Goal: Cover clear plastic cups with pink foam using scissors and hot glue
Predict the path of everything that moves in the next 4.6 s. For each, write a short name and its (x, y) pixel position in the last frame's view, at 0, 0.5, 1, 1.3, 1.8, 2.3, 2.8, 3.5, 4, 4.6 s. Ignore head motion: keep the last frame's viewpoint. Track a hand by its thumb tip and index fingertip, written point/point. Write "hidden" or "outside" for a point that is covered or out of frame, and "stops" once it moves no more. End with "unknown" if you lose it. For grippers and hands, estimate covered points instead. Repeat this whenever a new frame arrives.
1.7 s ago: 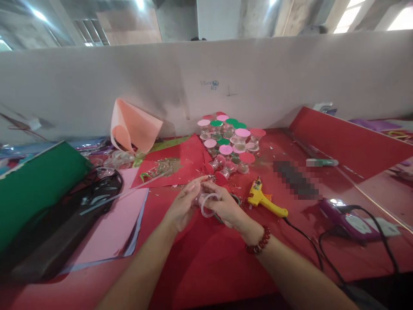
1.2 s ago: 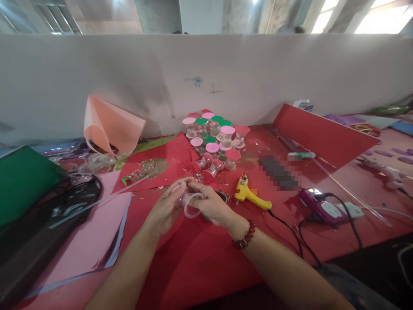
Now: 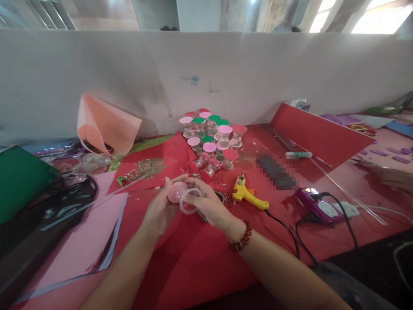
clear plastic cup with pink foam base: (185, 197) (188, 195) (189, 192) (190, 194) (191, 187) (191, 192) (193, 191) (177, 188) (177, 181) (179, 177)
left hand: (174, 178)/(186, 178) (181, 184)/(183, 181) (182, 188)/(181, 181) (182, 188)/(181, 184) (180, 188)/(177, 185) (182, 189)/(183, 182) (182, 187)/(182, 184) (172, 187)/(170, 184) (176, 187)/(173, 184) (181, 189)/(182, 178)
right hand: (182, 198)/(181, 184) (186, 197)/(187, 175) (187, 193)/(186, 175) (187, 196)/(185, 178) (187, 190)/(188, 176) (188, 195)/(186, 178) (188, 192)/(188, 176) (191, 182)/(188, 176) (182, 195)/(186, 178) (184, 192)/(188, 178)

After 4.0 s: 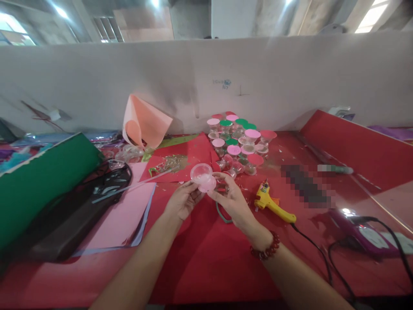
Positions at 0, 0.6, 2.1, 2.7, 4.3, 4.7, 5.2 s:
clear plastic cup with pink foam base: (203, 177) (206, 174) (198, 179) (193, 176) (191, 176) stops
clear cup with red foam lid: (236, 169) (236, 169) (236, 169) (236, 166) (215, 134) stops
left hand: (200, 183)/(198, 180) (208, 186)/(209, 176) (205, 185)/(202, 176) (200, 180)/(197, 175) (198, 178)/(197, 175) (198, 180)/(196, 176) (196, 179)/(192, 173)
right hand: (208, 192)/(212, 176) (210, 189)/(213, 177) (219, 180)/(216, 187) (229, 179)/(228, 171) (225, 127)/(224, 131) (215, 176)/(211, 181) unknown

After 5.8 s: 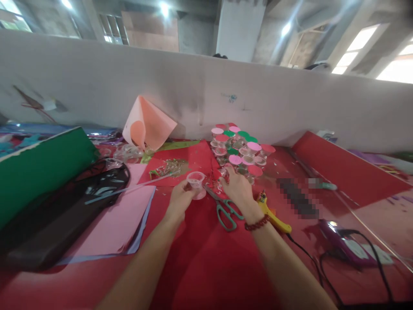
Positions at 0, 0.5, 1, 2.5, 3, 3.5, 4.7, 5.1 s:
clear plastic cup with pink foam base: (197, 184) (195, 183) (195, 183) (195, 200) (195, 204) (195, 204) hidden (116, 177)
long translucent glue stick: (131, 188) (131, 188) (131, 188) (131, 188) (133, 188) hidden (102, 228) (102, 228)
clear cup with red foam lid: (225, 172) (229, 170) (242, 172) hidden (235, 175) stops
left hand: (202, 188)/(200, 183) (202, 186)/(198, 181) (201, 186)/(198, 182) (198, 208)/(197, 198) (126, 194)/(130, 190) (116, 209)/(116, 204) unknown
right hand: (223, 180)/(226, 171) (226, 174)/(224, 169) (237, 173)/(236, 167) (229, 182)/(226, 170) (217, 196)/(210, 192) (218, 196)/(210, 193) (199, 192)/(193, 186) (154, 176)/(157, 171)

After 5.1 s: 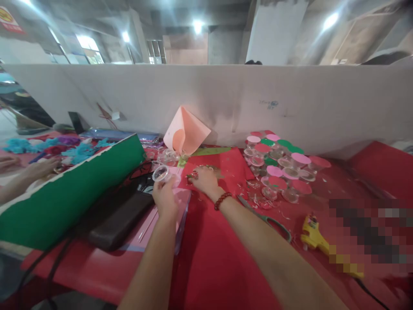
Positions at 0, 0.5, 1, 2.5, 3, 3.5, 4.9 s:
clear plastic cup with pink foam base: (165, 177) (180, 178) (191, 181) (200, 183) (202, 183) (201, 183) (194, 181)
small green paper scoop: hidden (209, 172) (224, 168) (216, 171) (217, 164) (203, 167) (213, 174)
left hand: (175, 176)/(168, 175) (189, 181)/(183, 181) (198, 184)/(194, 181) (204, 188)/(202, 183) (205, 189)/(201, 184) (207, 186)/(203, 183) (200, 183)/(198, 181)
right hand: (191, 179)/(194, 175) (211, 171)/(209, 169) (227, 170)/(223, 164) (213, 164)/(215, 164) (216, 156)/(217, 158) (204, 165)/(205, 165) (210, 166)/(213, 167)

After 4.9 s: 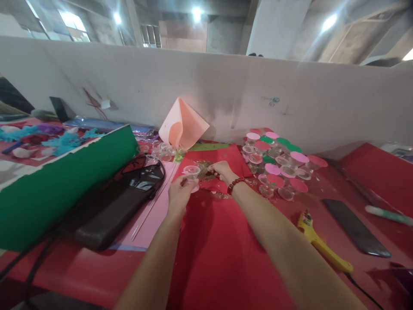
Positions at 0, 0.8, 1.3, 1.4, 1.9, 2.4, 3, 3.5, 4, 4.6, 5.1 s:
clear plastic cup with pink foam base: (192, 177) (198, 180) (196, 178) (195, 178) (196, 179) (197, 179) (209, 181) (233, 194) (237, 209) (243, 215) (243, 215)
small green paper scoop: (210, 171) (199, 173) (223, 167) (217, 168) (212, 165) (199, 170) (221, 177) stops
left hand: (198, 180)/(195, 178) (202, 185)/(201, 179) (201, 182)/(197, 178) (201, 182)/(197, 178) (202, 183)/(197, 179) (200, 184)/(199, 180) (214, 188)/(212, 178) (239, 203)/(234, 191) (242, 219)/(238, 206) (224, 203)/(220, 194) (212, 193)/(212, 199)
right hand: (207, 163)/(210, 163) (202, 171)/(200, 171) (222, 162)/(222, 164) (218, 161)/(219, 161) (210, 159)/(212, 159) (202, 167)/(198, 168) (240, 184)/(234, 183) (268, 203)/(271, 218) (264, 208)/(259, 212) (260, 210)/(259, 218) (287, 223)/(276, 218)

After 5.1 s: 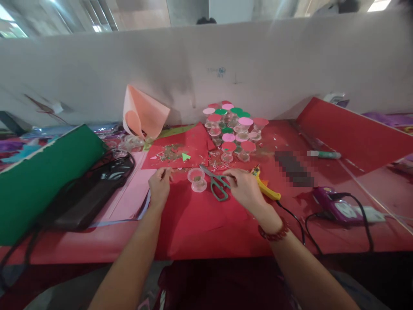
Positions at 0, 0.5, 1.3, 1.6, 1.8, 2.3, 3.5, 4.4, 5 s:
green-handled scissors: (217, 183) (217, 183) (217, 183) (216, 185) (214, 185) (224, 190) (220, 183) (227, 186) (227, 186)
large red foam sheet: (200, 210) (200, 210) (200, 210) (200, 210) (200, 210) (200, 210) (190, 199) (187, 198) (188, 202)
right hand: (230, 178)/(224, 176) (262, 193)/(264, 183) (218, 202)/(216, 189) (218, 196)/(219, 182) (216, 199)/(221, 185) (222, 205)/(228, 191) (218, 199)/(225, 188) (189, 186)/(200, 169) (197, 182)/(199, 173)

